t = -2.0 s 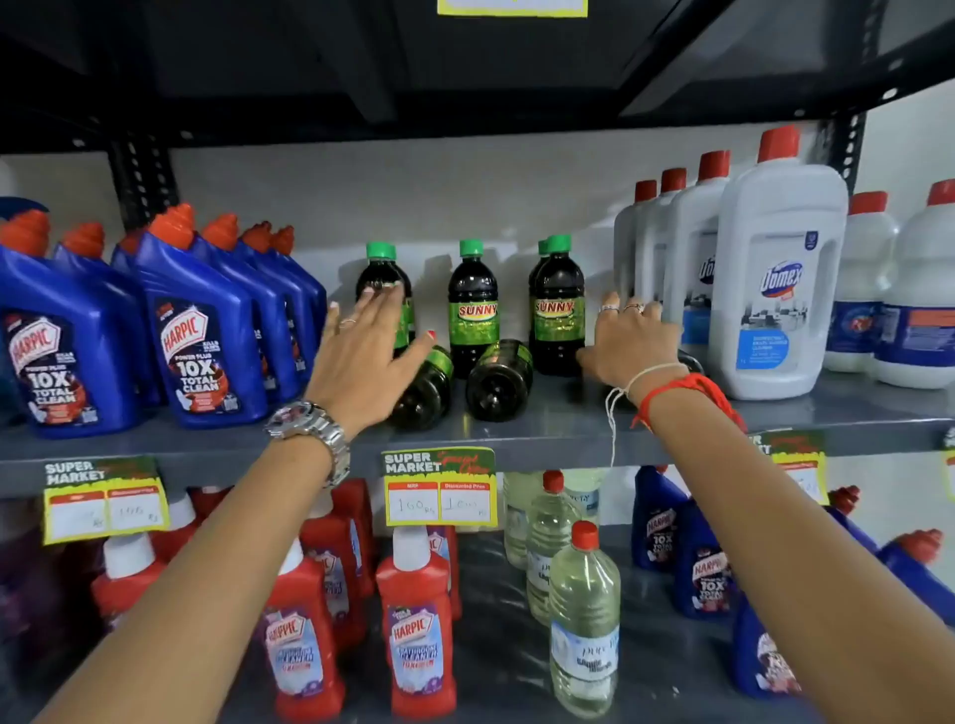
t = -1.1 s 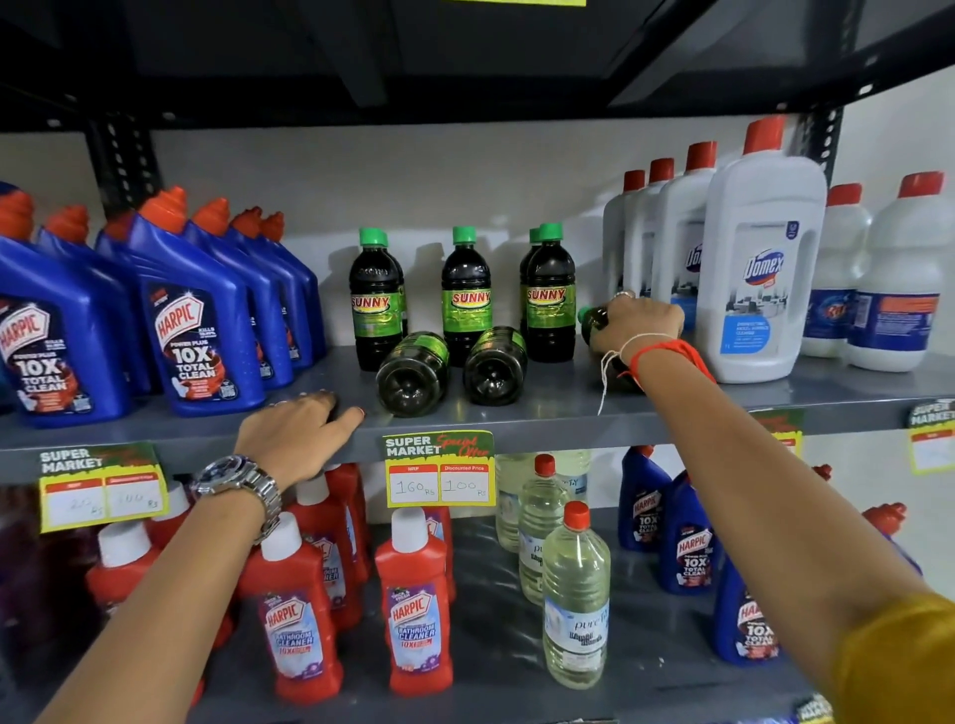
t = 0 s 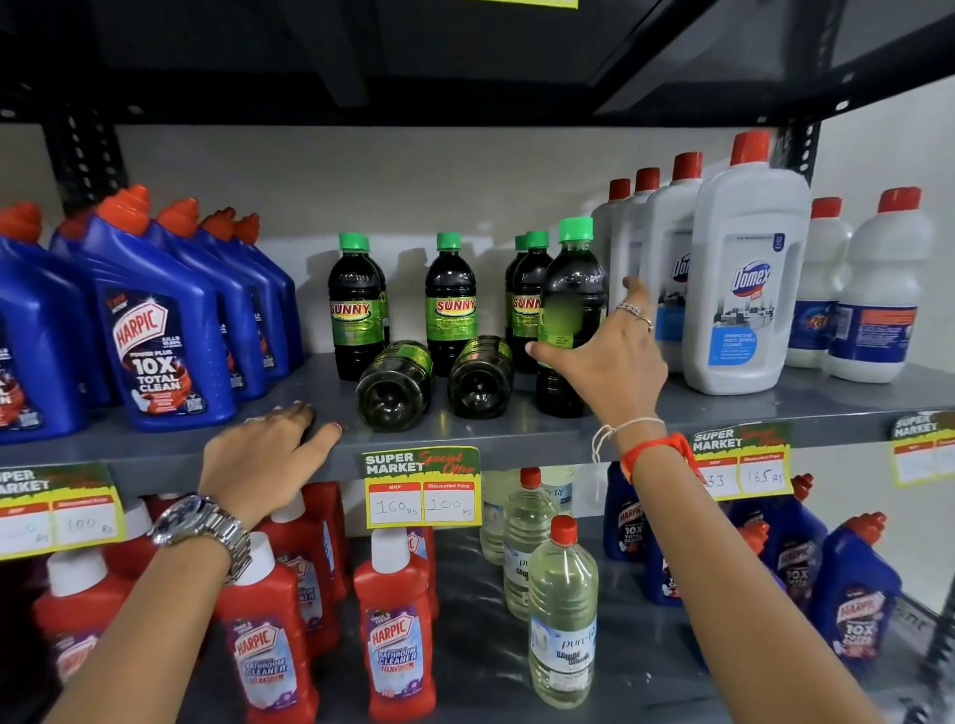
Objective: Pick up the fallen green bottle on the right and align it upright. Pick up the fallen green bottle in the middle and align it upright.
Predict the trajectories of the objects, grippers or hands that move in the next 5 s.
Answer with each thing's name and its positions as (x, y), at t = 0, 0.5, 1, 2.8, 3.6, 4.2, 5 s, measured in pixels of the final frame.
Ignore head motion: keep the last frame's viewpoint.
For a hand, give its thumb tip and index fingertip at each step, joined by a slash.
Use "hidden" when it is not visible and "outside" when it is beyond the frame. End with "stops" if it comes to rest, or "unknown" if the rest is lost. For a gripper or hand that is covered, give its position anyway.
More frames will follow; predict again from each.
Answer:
dark Sunny bottle with green cap: (480, 376) (480, 376) (480, 376) (482, 374) (464, 324) stops
right hand: (525, 343)/(624, 284) (542, 340)/(582, 315) (552, 355)/(587, 319) (432, 366)/(471, 342) (435, 347)/(489, 267) (455, 332)/(482, 297) (452, 333)/(486, 292)

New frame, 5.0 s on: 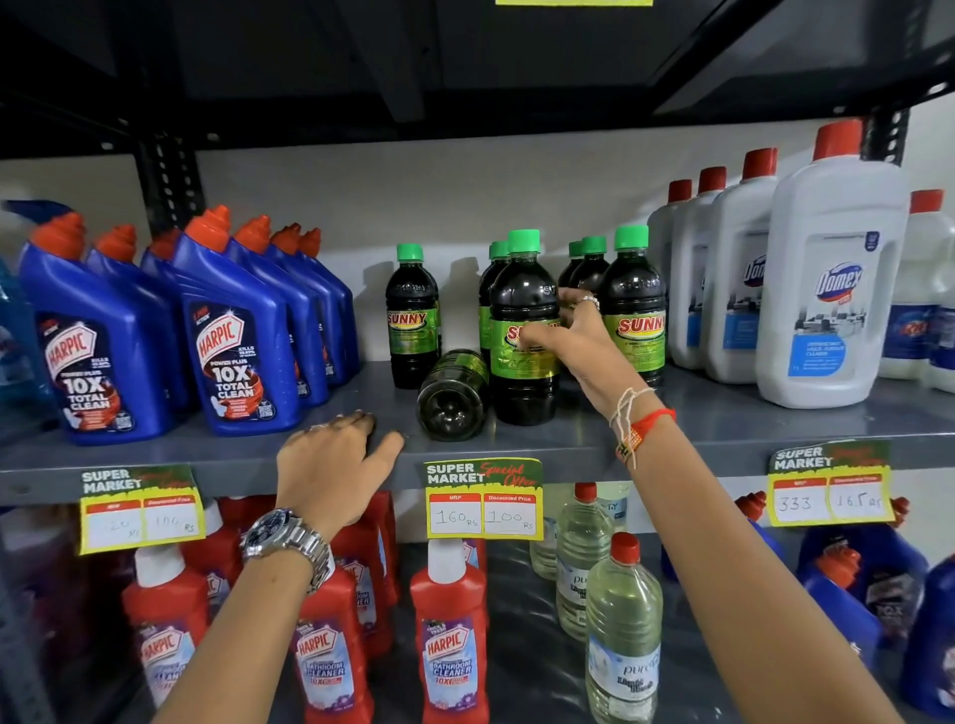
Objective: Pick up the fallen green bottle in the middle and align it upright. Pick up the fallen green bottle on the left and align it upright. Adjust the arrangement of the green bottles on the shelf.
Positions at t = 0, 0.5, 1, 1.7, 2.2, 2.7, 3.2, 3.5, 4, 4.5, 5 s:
dark Sunny bottle with green cap: (454, 394) (454, 394) (441, 385) (390, 281) (387, 338) (400, 335) (391, 335) (390, 336) (400, 334) (404, 332) (395, 336)
left hand: (395, 431)/(374, 426) (384, 444)/(353, 412) (376, 446)/(343, 443) (380, 447)/(346, 434) (379, 446)/(345, 445) (379, 446)/(346, 439) (379, 447)/(344, 448) (378, 445)/(346, 419) (420, 404)/(403, 357) (418, 413)/(403, 367) (412, 417)/(394, 373)
right hand: (512, 343)/(545, 301) (403, 337)/(425, 309) (416, 405)/(451, 384) (362, 275)/(411, 218) (354, 339)/(425, 280) (403, 370)/(431, 327) (382, 383)/(405, 345) (455, 367)/(488, 323) (517, 410)/(565, 342) (504, 405)/(541, 364) (494, 407)/(534, 363)

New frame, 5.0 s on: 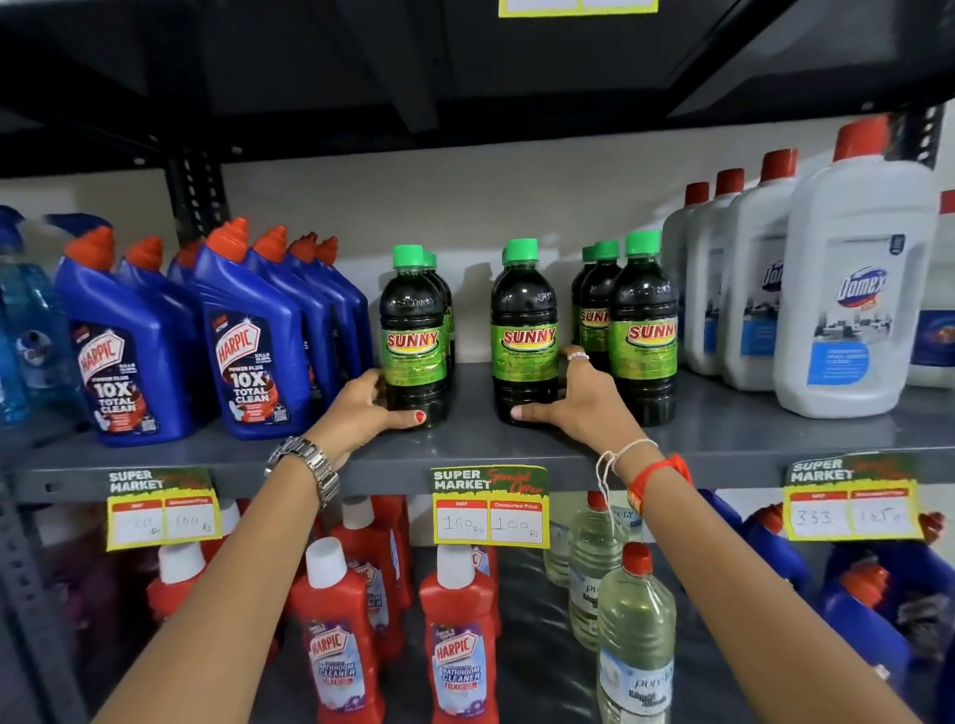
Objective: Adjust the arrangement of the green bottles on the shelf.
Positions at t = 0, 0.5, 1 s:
left hand: (427, 421)/(411, 376) (430, 445)/(386, 407) (439, 450)/(394, 418)
right hand: (510, 414)/(553, 369) (636, 385)/(705, 346) (623, 403)/(674, 366)

